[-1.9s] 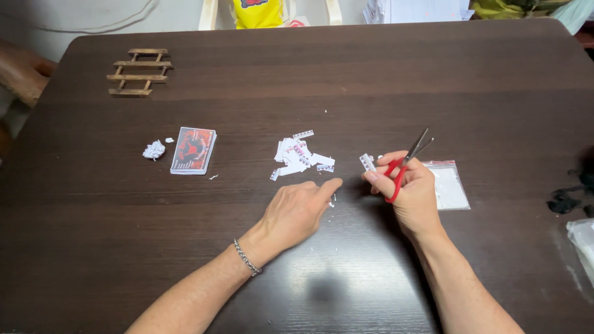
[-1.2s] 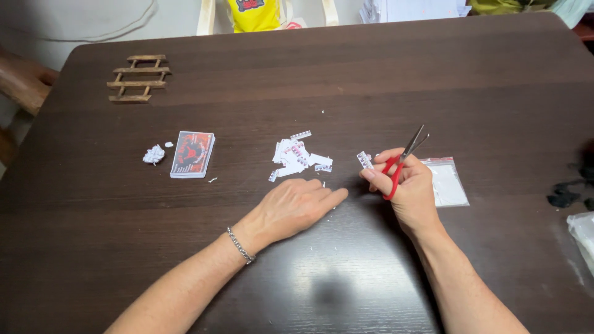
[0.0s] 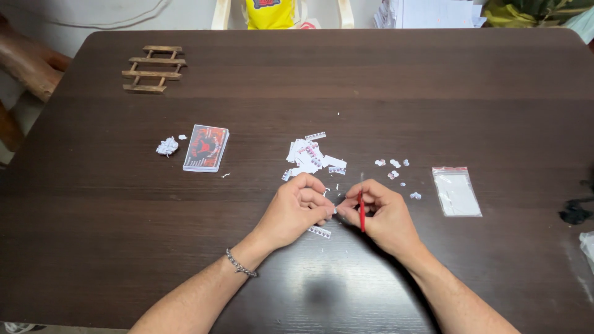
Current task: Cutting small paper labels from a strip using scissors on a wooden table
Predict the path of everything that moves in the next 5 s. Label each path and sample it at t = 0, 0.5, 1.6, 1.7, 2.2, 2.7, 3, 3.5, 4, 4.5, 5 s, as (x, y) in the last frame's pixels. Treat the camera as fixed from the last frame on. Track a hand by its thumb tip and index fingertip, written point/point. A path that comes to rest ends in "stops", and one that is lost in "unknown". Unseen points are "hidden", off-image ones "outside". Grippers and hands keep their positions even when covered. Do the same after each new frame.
red-handled scissors: (362, 202) (370, 190) (337, 213) (337, 213) (335, 216) (350, 208) (355, 204) (335, 218) stops
small paper label: (333, 210) (336, 205) (329, 198) (328, 197) (327, 199) (320, 192) (319, 189) (322, 197) stops
left hand: (328, 213)/(325, 192) (333, 206)/(336, 207) (325, 200)/(326, 208) (326, 200)/(327, 208) (323, 201)/(326, 209) (319, 195)/(319, 196) (318, 192)/(318, 187) (318, 198)/(317, 185) (319, 202)/(312, 183) stops
right hand: (337, 214)/(344, 196) (342, 208)/(349, 193) (318, 235)/(329, 234) (317, 234)/(329, 235) (314, 235)/(331, 241) (334, 229)/(335, 230) (331, 224)/(337, 228) (320, 241)/(329, 239) (318, 239)/(330, 242) stops

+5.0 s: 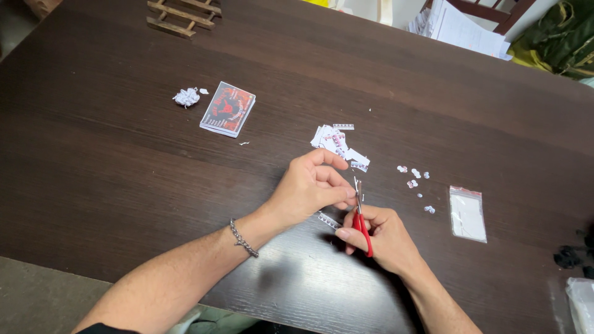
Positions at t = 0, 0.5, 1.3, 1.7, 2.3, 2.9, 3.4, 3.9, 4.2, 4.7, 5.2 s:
left hand: (353, 194)/(345, 172) (354, 194)/(348, 172) (352, 190)/(351, 194) (349, 190)/(350, 184) (351, 192)/(349, 174) (354, 189)/(347, 174) (356, 190)/(347, 174) (352, 191)/(349, 172) (358, 197)/(357, 185) (357, 193)/(359, 192) (354, 201)/(358, 200)

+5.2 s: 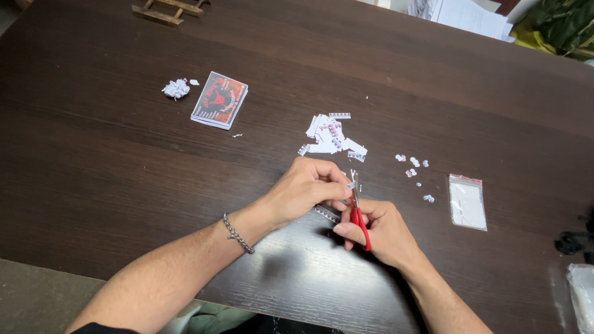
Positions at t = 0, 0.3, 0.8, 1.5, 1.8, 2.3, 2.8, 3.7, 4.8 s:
red-handled scissors: (356, 209) (357, 209) (358, 208) (357, 209) (356, 209) (355, 208) (360, 212) (530, 175) (419, 180)
small paper label: (352, 185) (351, 185) (354, 183) (351, 183) (351, 183) (350, 183) (347, 187) (426, 186) (426, 186)
left hand: (349, 193)/(354, 191) (349, 193)/(353, 191) (350, 188)/(354, 186) (349, 183)/(352, 181) (349, 182)/(352, 181) (349, 184)/(351, 181) (345, 188)/(350, 185) (412, 173)/(421, 175) (334, 200)/(345, 195)
right hand: (333, 227)/(339, 230) (333, 228)/(340, 231) (335, 224)/(344, 231) (333, 227)/(344, 235) (332, 226)/(342, 234) (333, 224)/(343, 233) (339, 237)/(349, 239) (518, 157)/(495, 165) (388, 181)/(390, 185)

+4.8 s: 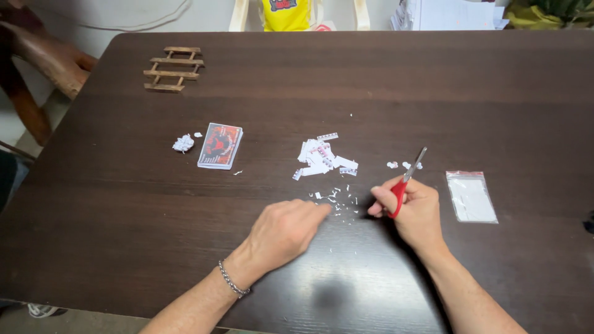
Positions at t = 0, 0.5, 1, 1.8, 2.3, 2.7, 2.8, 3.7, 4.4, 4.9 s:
red-handled scissors: (403, 183) (369, 204) (378, 200) (348, 219) (347, 218) (347, 220) (347, 222) (349, 221) (347, 226) (347, 227)
printed paper label strip: hidden (343, 220) (339, 217) (354, 193) (353, 193) (352, 196) (351, 198) hidden hidden hidden
left hand: (319, 216)/(331, 210) (336, 214)/(327, 229) (320, 197)/(328, 186) (335, 197)/(341, 201) (336, 197)/(340, 207) (335, 197)/(340, 202) (334, 199)/(336, 203) (330, 203)/(334, 205) (331, 199)/(327, 193) (327, 203)/(321, 189)
right hand: (373, 189)/(377, 193) (343, 225)/(347, 214) (352, 218)/(357, 204) (328, 238)/(336, 233) (330, 235)/(338, 243) (329, 240)/(337, 246) (331, 243)/(335, 241) (325, 237)/(350, 248) (335, 250)/(338, 245) (332, 249)/(340, 247)

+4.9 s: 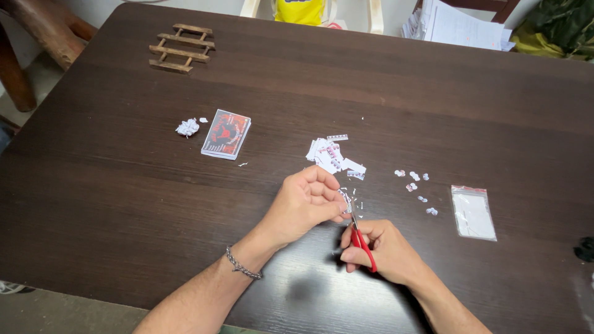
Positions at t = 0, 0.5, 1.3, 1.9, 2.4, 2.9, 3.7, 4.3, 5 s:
red-handled scissors: (356, 232) (355, 231) (356, 231) (356, 225) (371, 218) (355, 228) (360, 225) stops
left hand: (342, 207)/(336, 191) (341, 207)/(334, 191) (342, 204)/(334, 190) (348, 200)/(337, 194) (340, 192)/(348, 190) (347, 202)/(341, 191) stops
right hand: (339, 254)/(346, 252) (336, 253)/(347, 257) (334, 248)/(358, 258) (335, 238)/(354, 255) (346, 233)/(361, 245) (337, 249)/(345, 249) (336, 243)/(356, 253) (341, 246)/(346, 241) (337, 241)/(350, 248)

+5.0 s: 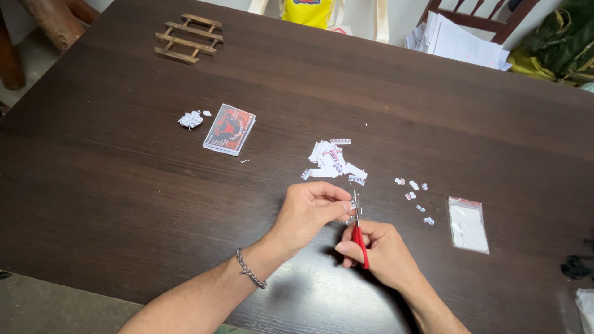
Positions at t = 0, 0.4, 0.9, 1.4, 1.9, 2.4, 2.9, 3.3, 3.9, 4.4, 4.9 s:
left hand: (349, 206)/(349, 200) (348, 205)/(349, 200) (348, 206)/(349, 201) (350, 207)/(349, 202) (350, 208)/(349, 203) (350, 207)/(349, 202) (344, 201)/(347, 193) (351, 207)/(346, 195) (345, 212)/(341, 197) (352, 213)/(342, 195) (348, 203)/(338, 187)
right hand: (337, 246)/(349, 254) (336, 245)/(351, 254) (344, 248)/(352, 251) (337, 248)/(349, 255) (336, 248)/(350, 256) (337, 245)/(356, 258) (350, 247)/(350, 241) (338, 254)/(348, 250) (337, 250)/(350, 254) (339, 247)/(353, 256) (338, 247)/(358, 260)

